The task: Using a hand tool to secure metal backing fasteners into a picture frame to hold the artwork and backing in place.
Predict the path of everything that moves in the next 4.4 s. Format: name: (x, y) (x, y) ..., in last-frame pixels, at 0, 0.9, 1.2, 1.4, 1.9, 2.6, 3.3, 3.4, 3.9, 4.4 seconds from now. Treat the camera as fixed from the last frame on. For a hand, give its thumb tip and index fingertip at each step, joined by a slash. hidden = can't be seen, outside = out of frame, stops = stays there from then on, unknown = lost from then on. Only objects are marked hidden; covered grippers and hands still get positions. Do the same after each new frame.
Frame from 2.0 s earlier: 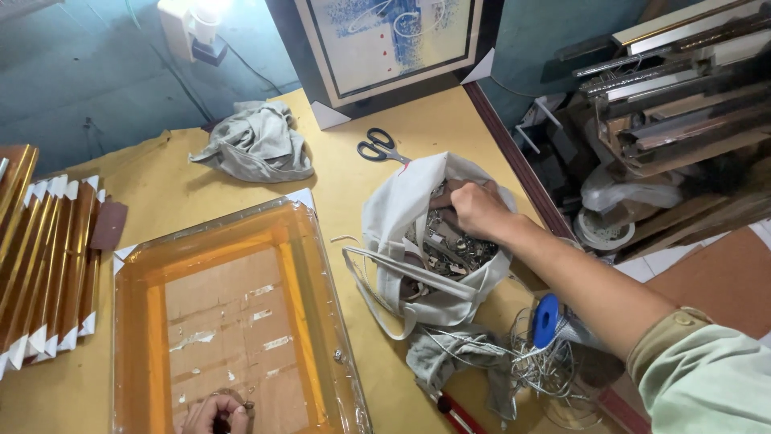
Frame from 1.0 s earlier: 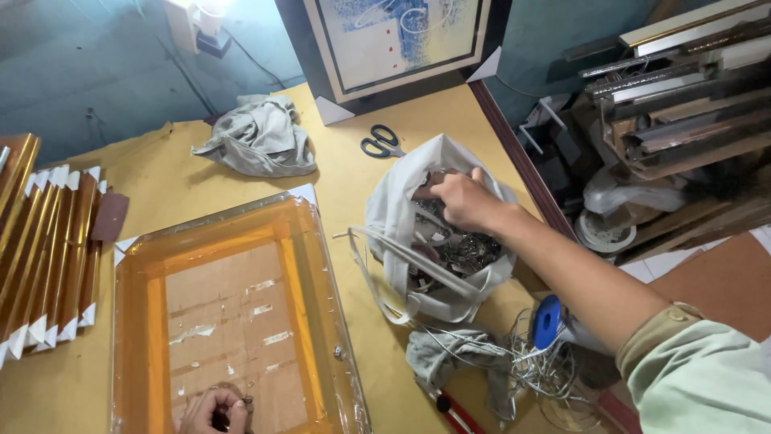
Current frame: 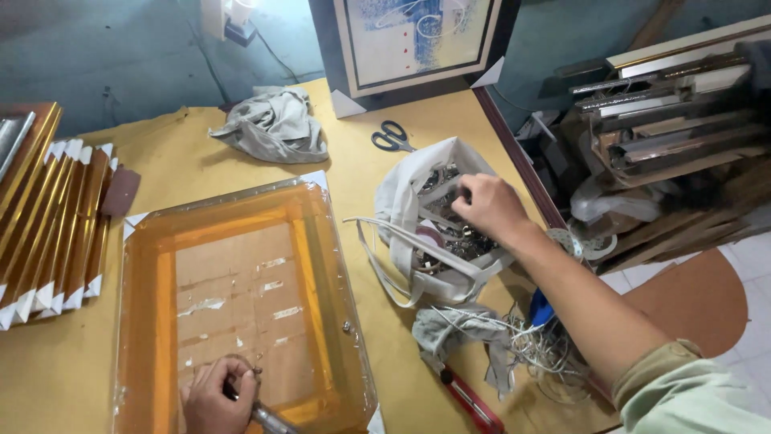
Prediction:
small metal frame fastener: (464, 193) (244, 377) (248, 382) (253, 387) (253, 387) (253, 391) (255, 385) (255, 384) (253, 376) (253, 377)
left hand: (248, 377)/(248, 379) (240, 392)/(236, 389) (242, 386)/(241, 373) (250, 392)/(247, 385) (255, 400)/(258, 390) (253, 403)/(250, 400) (250, 387)/(251, 368) (255, 382)/(252, 359) (250, 374)/(250, 369) (257, 377)/(252, 373)
right hand: (459, 200)/(458, 199) (251, 384)/(244, 375) (252, 395)/(244, 380) (256, 398)/(247, 383) (261, 400)/(252, 385) (258, 400)/(257, 391) (266, 395)/(263, 390) (265, 393)/(261, 388) (264, 387)/(255, 373) (254, 396)/(244, 383)

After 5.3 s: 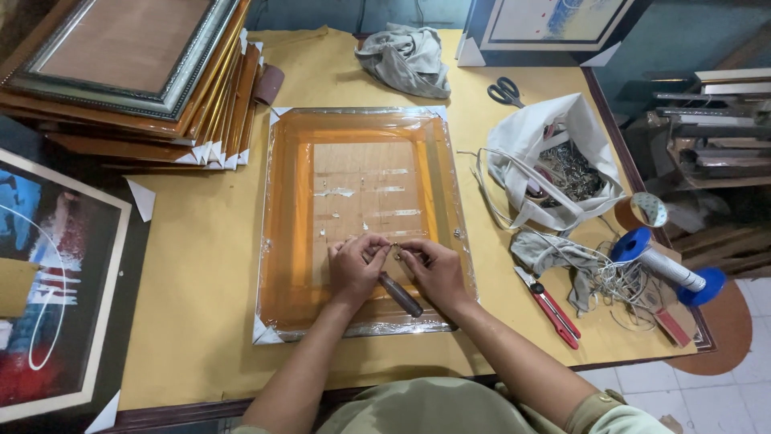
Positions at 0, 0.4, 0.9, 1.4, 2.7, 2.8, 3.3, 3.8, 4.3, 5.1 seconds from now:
left hand: (390, 249)/(386, 246) (394, 255)/(388, 249) (394, 253)/(391, 251) (386, 248)/(382, 246) (395, 253)/(394, 249) (394, 253)/(393, 250) (396, 257)/(397, 252) stops

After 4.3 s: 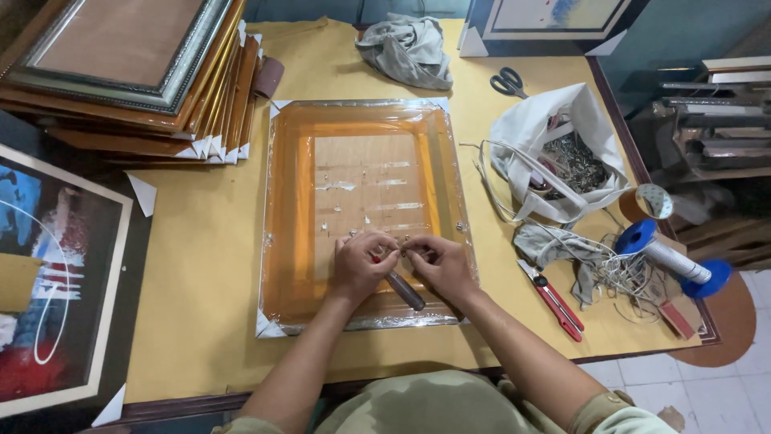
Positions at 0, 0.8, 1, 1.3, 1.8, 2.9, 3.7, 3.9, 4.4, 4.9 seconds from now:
small metal frame fastener: (402, 246) (405, 247) (404, 242) (400, 241) (404, 242) (398, 243) (384, 230) (384, 228) (393, 236) (394, 238)
left hand: (400, 254)/(397, 249) (401, 254)/(400, 252) (399, 250)/(397, 248) (397, 246)/(394, 245) (401, 254)/(397, 247) (394, 250)/(393, 250) (379, 235)/(377, 235) (378, 234)/(377, 234) (387, 239)/(385, 238) (389, 241)/(387, 241)
right hand: (407, 254)/(403, 241) (410, 249)/(410, 247) (419, 247)/(416, 244) (407, 249)/(406, 230) (406, 247)/(409, 242) (409, 247)/(405, 239) (412, 254)/(420, 257) (401, 247)/(407, 253) (401, 240)/(403, 231) (403, 241)/(400, 234)

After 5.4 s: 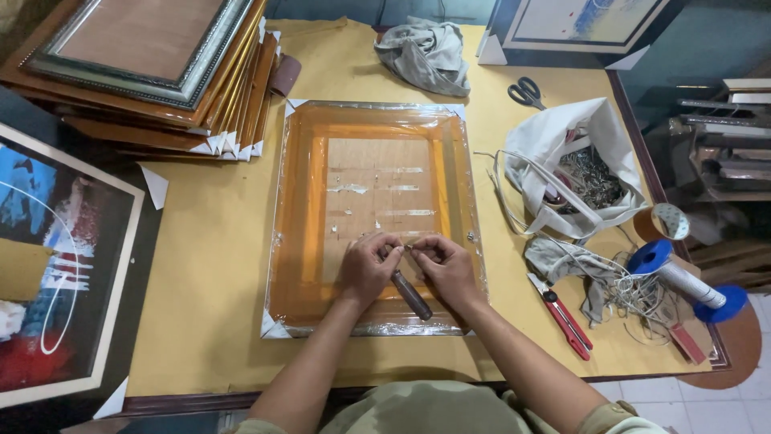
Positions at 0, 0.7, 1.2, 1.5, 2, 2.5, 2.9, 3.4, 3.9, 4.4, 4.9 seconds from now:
screwdriver with dark brown and red handle: (411, 295) (411, 295) (411, 295) (411, 295) (408, 300) (408, 301) (407, 302) (403, 304) stops
right hand: (411, 253)/(412, 244) (410, 256)/(414, 246) (411, 255)/(415, 245) (410, 256)/(414, 247) (407, 262)/(408, 253) (408, 260)/(410, 251) (405, 262)/(407, 255) (406, 264)/(410, 252) (402, 268)/(405, 260) (403, 268)/(409, 259) (409, 265)/(409, 255)

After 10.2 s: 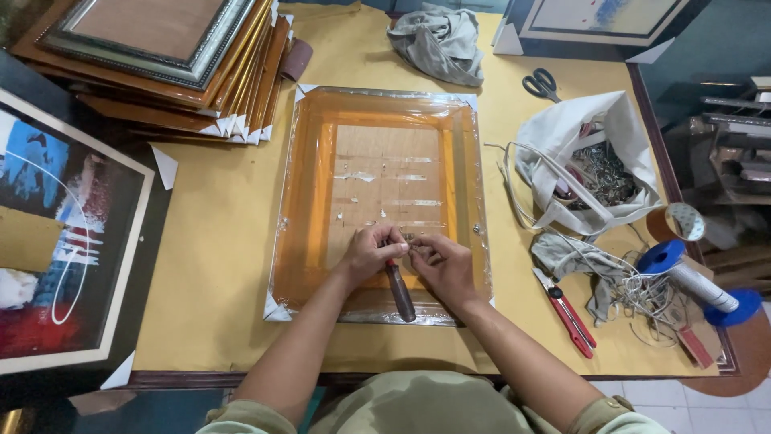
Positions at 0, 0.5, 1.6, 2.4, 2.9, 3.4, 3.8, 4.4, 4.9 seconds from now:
right hand: (409, 253)/(412, 242) (407, 252)/(412, 243) (408, 252)/(413, 243) (410, 252)/(414, 241) (408, 249)/(411, 239) (419, 240)/(418, 232) stops

